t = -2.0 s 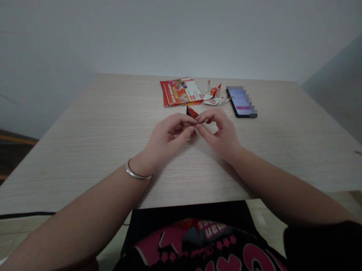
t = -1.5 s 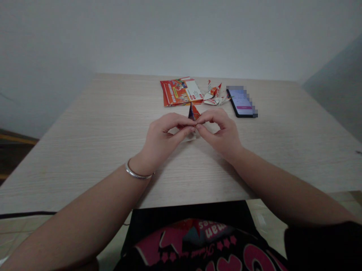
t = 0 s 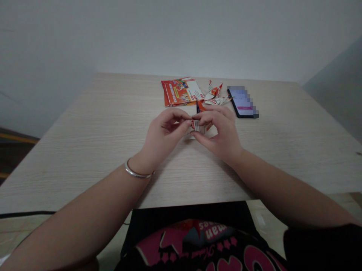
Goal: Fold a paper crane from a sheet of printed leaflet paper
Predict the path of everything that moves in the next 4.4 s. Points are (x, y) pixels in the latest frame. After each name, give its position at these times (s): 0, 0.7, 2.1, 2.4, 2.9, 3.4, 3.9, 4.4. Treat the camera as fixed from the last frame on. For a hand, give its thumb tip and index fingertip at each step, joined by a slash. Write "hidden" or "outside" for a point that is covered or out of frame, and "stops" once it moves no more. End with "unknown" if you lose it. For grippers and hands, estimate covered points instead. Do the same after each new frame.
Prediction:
partly folded red and white paper crane: (198, 122) (201, 130) (200, 134) (200, 134) (200, 135) (199, 135) (199, 135) (197, 133)
left hand: (196, 123)/(189, 123) (199, 127)/(195, 127) (197, 127)/(196, 127) (197, 127)/(196, 126) (196, 127)/(194, 128) (196, 126)/(194, 125) stops
right hand: (194, 131)/(198, 128) (199, 126)/(198, 128) (199, 126)/(198, 128) (199, 126)/(197, 128) (198, 127)/(195, 129) (197, 126)/(196, 126) stops

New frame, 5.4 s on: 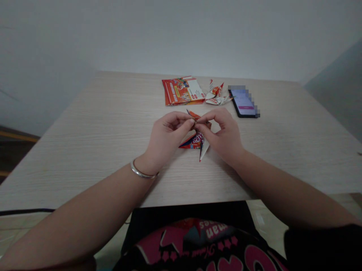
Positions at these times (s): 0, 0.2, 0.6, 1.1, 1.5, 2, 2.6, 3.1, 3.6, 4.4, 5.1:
partly folded red and white paper crane: (197, 135) (196, 136) (197, 136) (197, 137) (196, 138) (193, 137) (201, 124) (201, 126) (193, 119) (197, 123) (189, 131)
left hand: (195, 118)/(191, 121) (187, 112)/(183, 113) (198, 123)/(197, 125) (190, 118)/(193, 123) (196, 123)/(193, 128) (191, 123)/(194, 126) (196, 131)/(193, 120) (196, 129)/(191, 128) (194, 124)/(186, 114) (199, 131)/(195, 126) (194, 125)/(192, 117)
right hand: (198, 124)/(197, 126) (198, 125)/(197, 126) (197, 125)/(199, 125) (195, 126)/(200, 127) (194, 126)/(199, 126) (193, 128)/(196, 131) (207, 109)/(210, 115) (200, 114)/(204, 118) (195, 128)/(202, 119) (191, 130)/(200, 127) (189, 136)/(194, 137)

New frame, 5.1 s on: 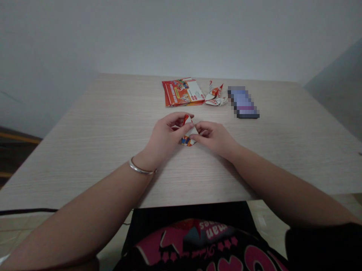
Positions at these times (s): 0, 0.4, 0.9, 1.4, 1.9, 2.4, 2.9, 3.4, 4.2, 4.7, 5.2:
partly folded red and white paper crane: (188, 132) (198, 118) (199, 123) (197, 128) (195, 130) (188, 124) (192, 124) (190, 126) (191, 131) (192, 129) (196, 124)
left hand: (194, 126)/(192, 118) (196, 131)/(190, 123) (191, 130)/(193, 120) (194, 135)/(195, 129) (193, 137)/(191, 140) (184, 131)/(184, 126) (188, 132)/(192, 123) (193, 130)/(195, 131) (186, 133)/(185, 127) (187, 137)/(188, 136) (199, 152)/(197, 132)
right hand: (188, 137)/(193, 137) (195, 124)/(201, 121) (191, 129)/(193, 122) (193, 122)/(198, 127) (196, 117)/(192, 124) (194, 124)/(200, 114) (197, 119)/(203, 116) (197, 119)/(201, 120) (194, 138)/(189, 130) (192, 137)/(192, 128) (200, 129)/(198, 113)

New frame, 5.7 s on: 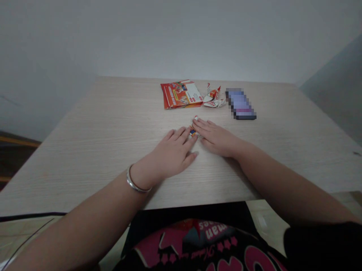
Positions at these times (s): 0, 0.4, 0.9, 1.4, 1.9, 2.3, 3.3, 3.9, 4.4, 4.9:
partly folded red and white paper crane: (195, 128) (195, 129) (194, 132) (195, 136) (198, 135) (197, 132) stops
left hand: (196, 154)/(195, 137) (193, 150)/(195, 140) (192, 142)/(195, 138) (196, 143)/(192, 140) (194, 134)/(193, 134) (190, 133)/(190, 135) (188, 132)/(192, 129) (187, 131)/(186, 134) (182, 133)/(180, 135) (188, 129)/(188, 126)
right hand: (201, 140)/(191, 126) (200, 131)/(192, 117) (198, 131)/(195, 130) (199, 141)/(198, 142) (204, 135)/(205, 138) (203, 134)/(202, 133) (204, 133)/(196, 124) (200, 132)/(199, 134) (206, 131)/(203, 132) (207, 130)/(205, 130)

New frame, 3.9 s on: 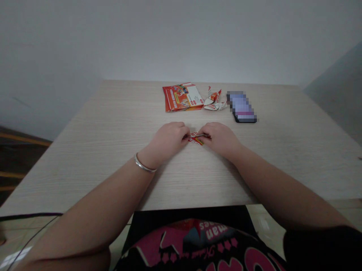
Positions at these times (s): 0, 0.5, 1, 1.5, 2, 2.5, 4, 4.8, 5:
left hand: (186, 137)/(185, 139) (182, 138)/(180, 140) (187, 135)/(188, 132) (193, 137)/(194, 135) (192, 138)/(190, 138) (188, 136)/(194, 136) (179, 134)/(180, 135) (185, 134)/(187, 133) (186, 135)/(185, 136)
right hand: (199, 137)/(198, 139) (205, 136)/(202, 137) (206, 136)/(204, 136) (202, 132)/(204, 128) (199, 139)/(197, 137) (200, 134)/(197, 136) (208, 133)/(201, 136) (206, 132)/(202, 133) (203, 136)/(199, 136)

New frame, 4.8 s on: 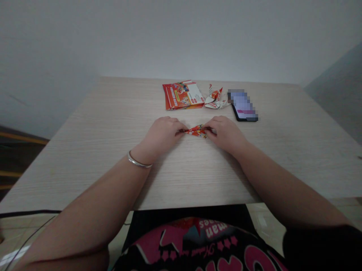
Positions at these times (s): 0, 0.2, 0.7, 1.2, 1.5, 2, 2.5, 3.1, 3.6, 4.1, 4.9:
left hand: (185, 132)/(187, 131) (185, 133)/(185, 134) (184, 133)/(185, 135) (186, 130)/(185, 121) (190, 129)/(186, 116) (193, 132)/(189, 114) (190, 132)/(191, 132) (190, 136)/(195, 128) (189, 134)/(187, 136) (191, 136)/(190, 131) (191, 136)/(194, 130)
right hand: (206, 130)/(202, 131) (203, 133)/(199, 134) (202, 136)/(201, 126) (203, 134)/(204, 135) (202, 131)/(205, 131) (190, 135)/(192, 129) (193, 137)/(192, 131) (194, 137)/(198, 131) (200, 135)/(201, 133) (199, 138)/(200, 126) (199, 139)/(199, 135)

